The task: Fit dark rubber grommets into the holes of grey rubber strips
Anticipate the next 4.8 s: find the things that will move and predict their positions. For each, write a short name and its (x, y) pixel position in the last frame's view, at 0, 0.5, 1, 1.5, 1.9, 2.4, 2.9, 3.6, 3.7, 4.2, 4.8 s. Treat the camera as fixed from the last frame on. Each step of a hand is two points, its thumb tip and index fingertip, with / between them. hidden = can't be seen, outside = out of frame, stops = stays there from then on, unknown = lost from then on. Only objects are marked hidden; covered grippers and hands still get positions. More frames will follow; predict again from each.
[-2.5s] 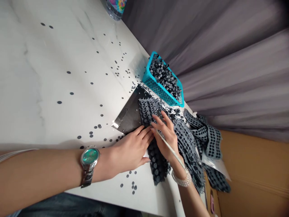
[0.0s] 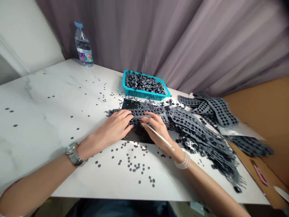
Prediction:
grey rubber strip with rows of grommets: (138, 115) (137, 118) (137, 118) (137, 117) (136, 118) (136, 118) (137, 118) (137, 118) (137, 116) (135, 120) (136, 120)
thin white pen-like tool: (160, 137) (157, 141) (157, 141) (162, 125) (158, 147) (150, 151) (164, 144) (153, 149) (153, 141) (174, 143) (157, 153)
left hand: (133, 123)/(134, 118) (128, 136)/(135, 124) (129, 138)/(135, 126) (130, 137)/(135, 126) (131, 137)/(135, 126) (130, 138)/(135, 127) (130, 136)/(136, 127) (134, 137)/(137, 126) (134, 138)/(137, 127) (130, 137)/(138, 129) (136, 142)/(137, 129)
right hand: (144, 124)/(141, 122) (140, 126)/(137, 124) (140, 126)/(137, 124) (148, 114)/(147, 112) (142, 130)/(139, 129) (141, 130)/(136, 129) (148, 125)/(145, 123) (143, 129)/(137, 128) (144, 123)/(139, 122) (151, 128)/(148, 127) (141, 134)/(138, 133)

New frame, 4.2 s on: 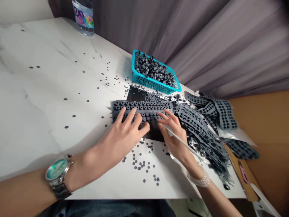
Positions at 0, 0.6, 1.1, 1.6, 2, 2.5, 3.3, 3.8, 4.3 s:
thin white pen-like tool: (186, 145) (165, 152) (162, 154) (161, 154) (173, 143) (171, 140) (178, 133) (167, 151) (174, 139)
left hand: (135, 131)/(144, 123) (140, 136)/(142, 123) stops
right hand: (160, 124)/(157, 122) (148, 129)/(145, 128) (147, 129)/(144, 127) (148, 130)/(143, 127) (158, 120)/(155, 118) (154, 121)/(150, 119) (163, 115)/(159, 113) (153, 128)/(148, 126) (160, 120)/(157, 115)

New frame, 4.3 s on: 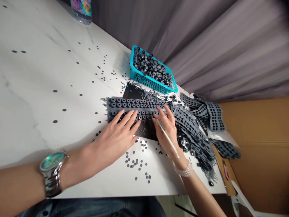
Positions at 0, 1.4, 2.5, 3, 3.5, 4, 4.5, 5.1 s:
thin white pen-like tool: (168, 139) (162, 148) (161, 130) (170, 145) (163, 143) (172, 139) (168, 148) (178, 133)
left hand: (136, 135)/(140, 120) (136, 136)/(139, 120) (135, 136)/(139, 120) (132, 137)/(138, 122) (134, 136)/(139, 121) (129, 130)/(136, 123) (147, 137)/(149, 122) (149, 136)/(149, 121)
right hand: (156, 119)/(153, 114) (151, 125)/(147, 123) (161, 116)/(156, 113) (156, 126)/(152, 123) (158, 123)/(153, 119) (160, 122)/(157, 120) (155, 127)/(151, 124) (169, 119)/(166, 116)

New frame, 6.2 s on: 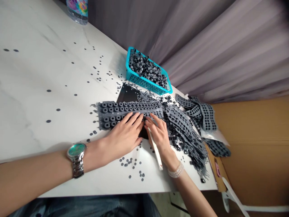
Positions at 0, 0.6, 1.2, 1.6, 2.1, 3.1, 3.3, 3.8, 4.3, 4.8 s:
thin white pen-like tool: (155, 148) (163, 140) (160, 128) (166, 145) (161, 145) (162, 145) (157, 144) (164, 139) (159, 133) (163, 139)
right hand: (147, 127)/(143, 123) (152, 122)/(149, 119) (159, 114)/(155, 112) (153, 125)/(150, 123) (151, 126)/(147, 123) (151, 125)/(148, 123) (154, 124)/(150, 121) (153, 121)/(150, 119) (158, 117)/(154, 114) (152, 121)/(149, 119)

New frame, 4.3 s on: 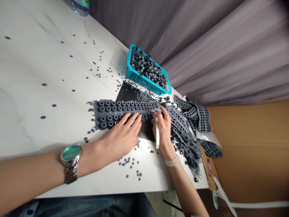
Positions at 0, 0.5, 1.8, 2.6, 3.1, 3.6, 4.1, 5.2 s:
thin white pen-like tool: (157, 133) (161, 139) (158, 140) (163, 136) (170, 137) (163, 144) (170, 138) (171, 140)
right hand: (157, 117)/(153, 115) (151, 122)/(148, 119) (158, 123)/(155, 120) (153, 121)/(151, 118) (161, 120)/(158, 118) (154, 125)/(151, 122) (160, 122)/(159, 117) (161, 123)/(159, 120)

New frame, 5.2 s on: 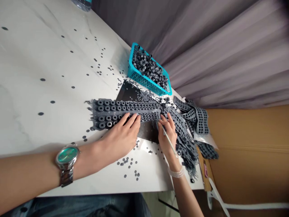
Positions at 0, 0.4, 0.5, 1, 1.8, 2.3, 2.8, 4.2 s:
grey rubber strip with rows of grommets: (127, 112) (127, 112) (127, 112) (125, 113) (115, 115) stops
thin white pen-like tool: (169, 141) (164, 142) (162, 142) (180, 139) (166, 155) (160, 154) (165, 151) (165, 147)
left hand: (136, 137)/(140, 123) (136, 137)/(140, 124) (136, 137)/(140, 124) (137, 137)/(138, 125) (150, 141)/(151, 127) stops
right hand: (161, 124)/(158, 121) (156, 125)/(153, 123) (156, 125)/(153, 122) (171, 125)/(168, 124) (155, 134)/(153, 131) (157, 133)/(153, 128) (155, 131)/(152, 127) (157, 128)/(153, 124)

